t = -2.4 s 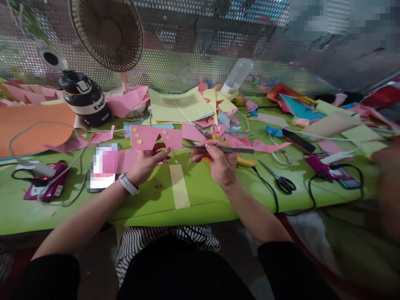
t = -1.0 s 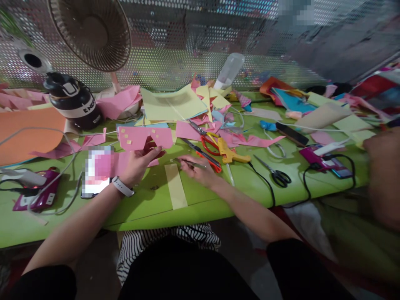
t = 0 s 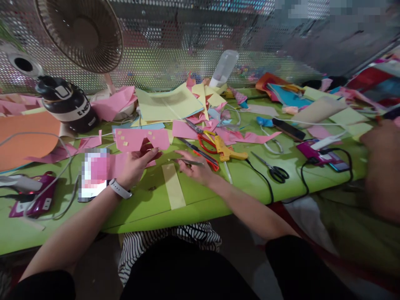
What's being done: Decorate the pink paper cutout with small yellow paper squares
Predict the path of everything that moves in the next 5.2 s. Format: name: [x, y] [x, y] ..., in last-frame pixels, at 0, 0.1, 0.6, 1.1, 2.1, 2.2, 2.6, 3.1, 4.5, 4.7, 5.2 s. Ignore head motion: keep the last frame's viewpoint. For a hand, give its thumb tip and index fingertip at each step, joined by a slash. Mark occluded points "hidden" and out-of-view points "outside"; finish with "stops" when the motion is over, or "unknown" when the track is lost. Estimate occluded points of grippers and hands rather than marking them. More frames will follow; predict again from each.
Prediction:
pink paper cutout with yellow squares: [143, 137] [142, 138] [148, 141] [150, 142] [149, 143] [148, 142] [148, 141] [148, 141] [153, 143] stops
metal tweezers: [187, 162] [187, 160] [195, 169] [194, 168] [201, 156] [201, 156] [202, 155] [200, 156] [198, 143] stops
left hand: [158, 150]/[155, 144] [159, 150]/[155, 146] [163, 154]/[161, 146] [167, 157]/[166, 150] [165, 156]/[161, 154] [165, 156]/[160, 156] [164, 156]/[161, 153] [164, 155]/[160, 155] [167, 161]/[166, 151] stops
right hand: [178, 161]/[170, 153] [179, 161]/[171, 152] [181, 166]/[175, 154] [180, 165]/[172, 153] [189, 154]/[182, 142] [189, 154]/[182, 142] [189, 154]/[183, 145] [187, 154]/[181, 147] [187, 140]/[185, 137] stops

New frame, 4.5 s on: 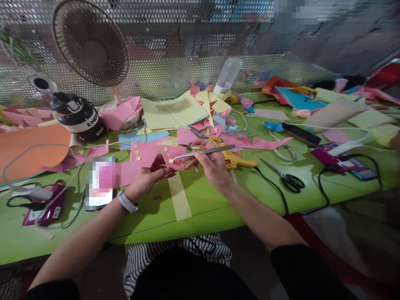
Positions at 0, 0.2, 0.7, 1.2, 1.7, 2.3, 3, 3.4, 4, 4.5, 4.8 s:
metal tweezers: [203, 152] [204, 152] [204, 153] [206, 155] [206, 156] [206, 157] stops

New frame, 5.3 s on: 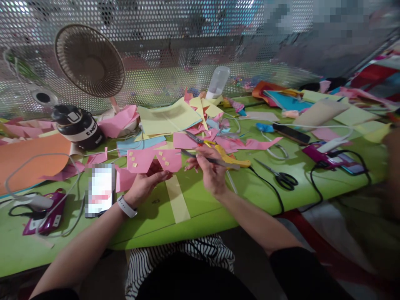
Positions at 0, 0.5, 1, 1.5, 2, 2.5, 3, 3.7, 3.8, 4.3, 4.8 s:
pink paper cutout with yellow squares: [154, 157] [161, 160] [159, 162] [156, 163] [154, 164] [160, 158] [160, 162] [151, 147] [146, 147] [158, 151] [175, 133]
metal tweezers: [211, 161] [202, 167] [196, 173] [194, 178] [190, 182] [200, 174] [200, 171] [199, 158] [190, 159] [178, 169] [178, 169]
small yellow paper square: [167, 163] [172, 171] [170, 173] [170, 173] [170, 172] [170, 172] [170, 175] hidden hidden hidden hidden
left hand: [167, 173]/[167, 165] [171, 178]/[172, 171] [169, 173]/[166, 164] [166, 169]/[161, 163] [163, 167]/[159, 163] [142, 155]/[139, 150] [141, 154]/[145, 151] [132, 147]/[129, 145] [131, 147]/[127, 144] [147, 156]/[141, 147] [144, 155]/[146, 156]
right hand: [196, 156]/[195, 150] [181, 164]/[185, 155] [178, 169]/[180, 161] [176, 172]/[178, 165] [173, 177]/[173, 169] [181, 168]/[183, 159] [180, 170]/[181, 159] [190, 156]/[183, 148] [191, 162]/[179, 160] [178, 152]/[179, 144] [191, 135]/[195, 129]

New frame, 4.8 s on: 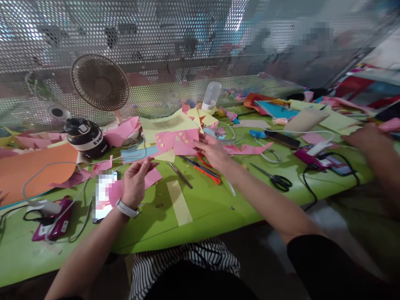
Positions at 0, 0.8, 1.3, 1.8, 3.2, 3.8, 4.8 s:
pink paper cutout with yellow squares: [177, 141] [161, 119] [141, 147] stops
yellow hot glue gun: [226, 165] [226, 165] [226, 165] [226, 165] hidden [222, 161] [241, 182]
left hand: [149, 161]/[151, 162] [170, 176]/[170, 183] [167, 169]/[168, 180] [169, 170]/[169, 181] [173, 176]/[172, 188] [170, 171]/[169, 179] [193, 148]/[185, 155]
right hand: [191, 142]/[194, 137] [173, 120]/[176, 115] unknown

